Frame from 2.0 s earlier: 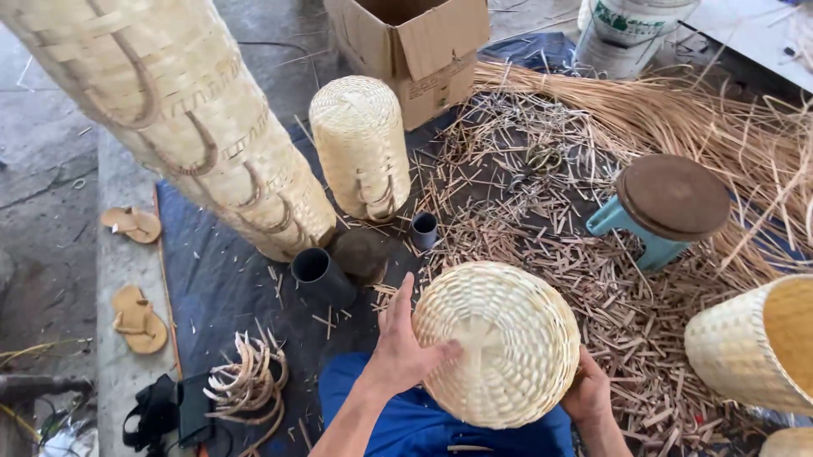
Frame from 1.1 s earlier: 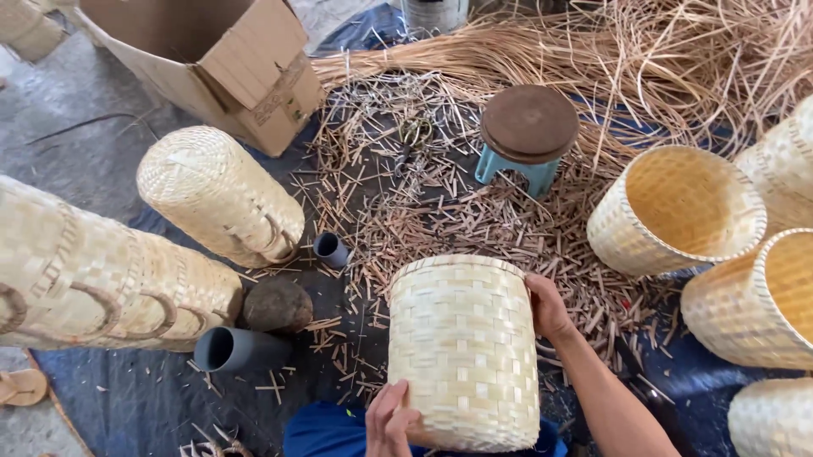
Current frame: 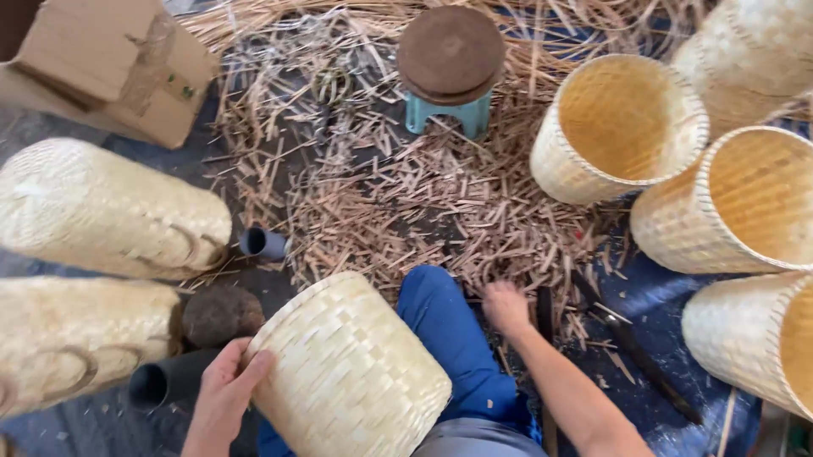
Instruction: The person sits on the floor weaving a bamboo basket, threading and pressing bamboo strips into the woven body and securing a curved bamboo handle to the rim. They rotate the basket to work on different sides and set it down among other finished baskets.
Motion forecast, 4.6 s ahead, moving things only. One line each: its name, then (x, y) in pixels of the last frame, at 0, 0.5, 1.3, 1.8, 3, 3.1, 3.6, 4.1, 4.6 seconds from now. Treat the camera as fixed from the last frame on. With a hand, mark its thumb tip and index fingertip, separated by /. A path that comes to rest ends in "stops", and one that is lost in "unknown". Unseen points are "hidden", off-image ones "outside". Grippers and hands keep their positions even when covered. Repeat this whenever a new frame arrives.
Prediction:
woven bamboo basket: (348, 368) (359, 398) (343, 417) (339, 416) (363, 401) (364, 401) (357, 408) (351, 412) (352, 412)
curved bamboo handle: hidden (429, 222) (308, 322) (302, 323) (338, 276) (338, 274) (329, 262) (316, 299) (313, 306)
left hand: (269, 352)/(272, 345) (297, 349)/(295, 335) (304, 391)/(278, 338) (303, 386)/(267, 335) (353, 388)/(313, 370) (356, 387)/(313, 369) (357, 390)/(318, 380) (355, 398)/(313, 388) (362, 423)/(335, 418)
right hand: (493, 296)/(496, 294) (456, 213)/(442, 211) (305, 316)/(303, 309) (294, 329)/(288, 321) (332, 268)/(329, 284) (332, 268)/(329, 281) (321, 264)/(321, 270) (306, 309)/(302, 306) (300, 312)/(296, 306)

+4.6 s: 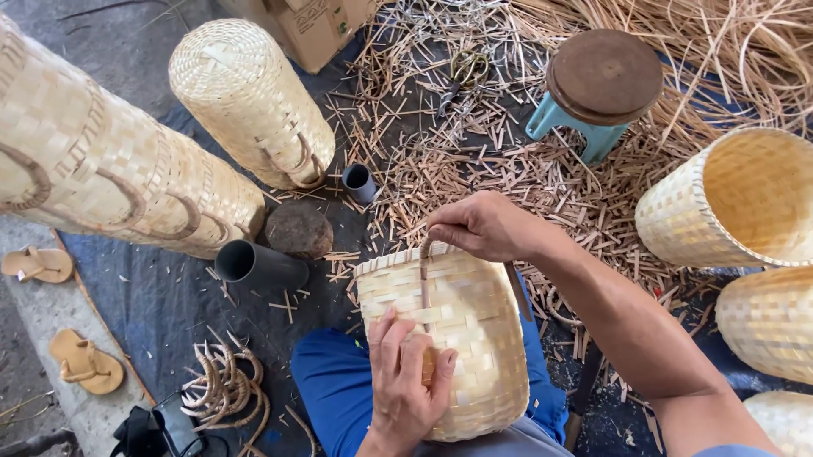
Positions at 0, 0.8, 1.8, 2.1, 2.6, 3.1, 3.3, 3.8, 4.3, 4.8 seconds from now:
woven bamboo basket: (445, 340) (443, 341) (428, 337) (432, 336) (438, 337) (430, 330) (434, 326) (433, 332) (450, 337) (446, 351)
curved bamboo handle: (442, 234) (434, 247) (406, 241) (405, 234) (383, 244) (371, 245) (378, 242) (388, 243) (419, 249) (414, 254)
left hand: (450, 354)/(429, 339) (452, 349)/(418, 335) (369, 246)/(375, 246) (365, 246)/(378, 246) (343, 252)/(375, 250) (329, 261)/(360, 258) (333, 260)/(366, 260) (347, 250)/(361, 271) (384, 247)/(384, 277) (387, 253)/(392, 256)
right hand: (432, 234)/(424, 228) (422, 252)/(421, 252) (444, 301)/(411, 236) (449, 283)/(429, 252) (401, 256)/(422, 247) (384, 261)/(411, 251) (396, 257)/(421, 249) (413, 251)/(437, 253) (426, 267)/(453, 271) (429, 267)/(449, 266)

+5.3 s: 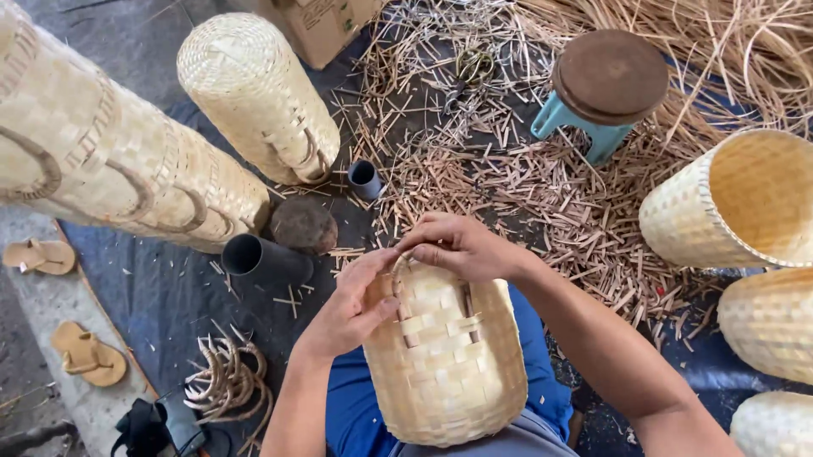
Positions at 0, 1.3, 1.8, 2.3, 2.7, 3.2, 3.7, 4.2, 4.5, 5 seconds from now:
curved bamboo handle: (419, 254) (421, 253) (425, 251) (437, 241) (441, 236) (440, 236) (443, 235) (443, 243) (441, 254) (430, 257)
left hand: (397, 301)/(392, 255) (416, 297)/(403, 253) (419, 305)/(406, 249) (420, 280)/(414, 246) (421, 275)/(423, 246) (418, 304)/(426, 251) (417, 297)/(425, 255) (409, 304)/(422, 273) (428, 320)/(403, 245) (421, 315)/(399, 243)
right hand: (414, 257)/(400, 253) (409, 265)/(411, 258) (418, 257)/(419, 245) (431, 244)/(435, 236) (434, 242)/(437, 237) (438, 241)/(439, 239) (445, 232)/(445, 235) (439, 241)/(425, 240) (429, 256)/(423, 258) (416, 263)/(411, 255)

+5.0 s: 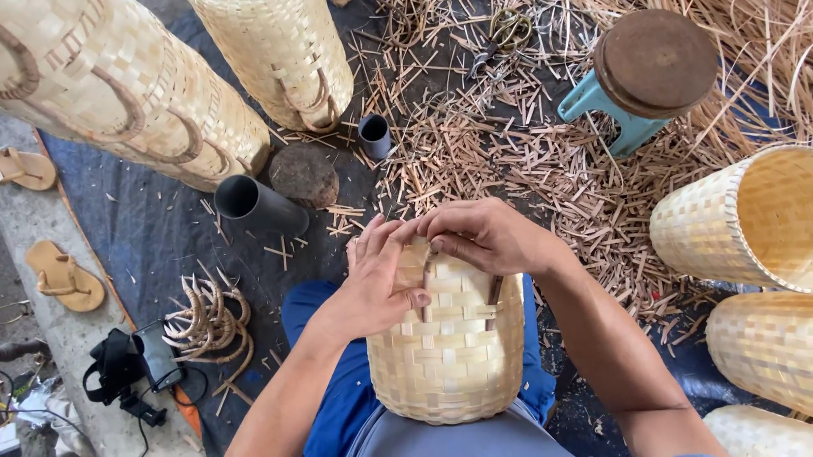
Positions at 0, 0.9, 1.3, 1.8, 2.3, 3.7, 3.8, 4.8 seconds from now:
woven bamboo basket: (445, 330) (449, 321) (452, 318) (465, 310) (468, 307) (444, 333) (443, 332) (453, 318)
curved bamboo handle: (450, 242) (463, 226) (468, 225) (509, 227) (520, 247) (423, 244) (433, 210) (436, 247)
left hand: (427, 300)/(414, 222) (456, 348)/(427, 311) (469, 340)/(430, 307) (488, 338)/(454, 304) (490, 341)/(462, 303) (419, 271)/(393, 225) (403, 245)/(404, 214) (412, 245)/(420, 232)
right hand: (434, 247)/(429, 238) (452, 241)/(433, 220) (439, 245)/(443, 233) (483, 246)/(508, 235) (498, 262)/(509, 250) (419, 251)/(415, 248) (438, 225)/(431, 221) (442, 265)/(469, 267)

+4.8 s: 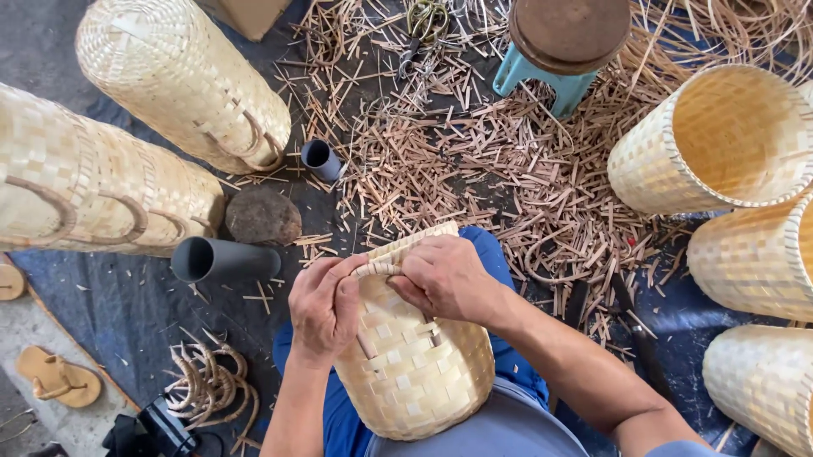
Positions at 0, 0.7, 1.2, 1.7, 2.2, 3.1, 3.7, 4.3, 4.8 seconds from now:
woven bamboo basket: (412, 335) (445, 320) (439, 315) (423, 325) (418, 326) (435, 316) (420, 319) (349, 364) (339, 353)
curved bamboo handle: (380, 268) (340, 326) (342, 328) (326, 328) (326, 332) (343, 335) (352, 329) (298, 294) (260, 321)
left hand: (352, 273)/(360, 256) (340, 360)/(328, 325) (362, 382)/(331, 339) (378, 383)/(362, 371) (389, 384)/(370, 375) (383, 374)/(340, 337) (371, 376)/(335, 323) (271, 338)/(287, 294) (276, 376)/(254, 336)
right hand: (392, 283)/(419, 279) (471, 258)/(443, 222) (446, 254)/(422, 219) (417, 262)/(400, 240) (411, 266)/(394, 246) (436, 258)/(416, 232) (447, 266)/(418, 232) (393, 247)/(375, 202) (408, 252)/(394, 234)

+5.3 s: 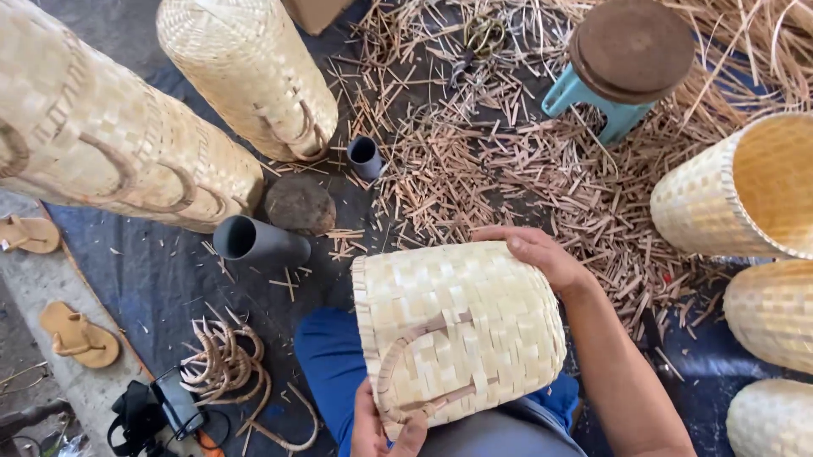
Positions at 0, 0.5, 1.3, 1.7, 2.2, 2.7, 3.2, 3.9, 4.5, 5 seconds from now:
woven bamboo basket: (457, 333) (445, 324) (453, 335) (454, 320) (442, 319) (457, 296) (397, 307) (417, 307) (441, 332) (445, 315)
curved bamboo handle: (386, 374) (362, 352) (374, 388) (396, 404) (393, 409) hidden hidden hidden hidden hidden
curved bamboo handle: hidden hidden hidden hidden (571, 283) (571, 283) (563, 281) (532, 259) (537, 259) (549, 264)
left hand: (417, 419)/(386, 364) (409, 392)/(347, 332) (372, 351)/(383, 322) (394, 361)/(398, 329) (392, 363)/(392, 327) unknown
right hand: (511, 240)/(477, 239) (481, 234)/(463, 235) (507, 254)/(489, 238) (490, 344)/(517, 258) (466, 349)/(505, 260) (471, 372)/(489, 298) (560, 296)/(565, 292) (522, 297)/(519, 243) (518, 380)/(529, 272) (523, 390)/(545, 302)

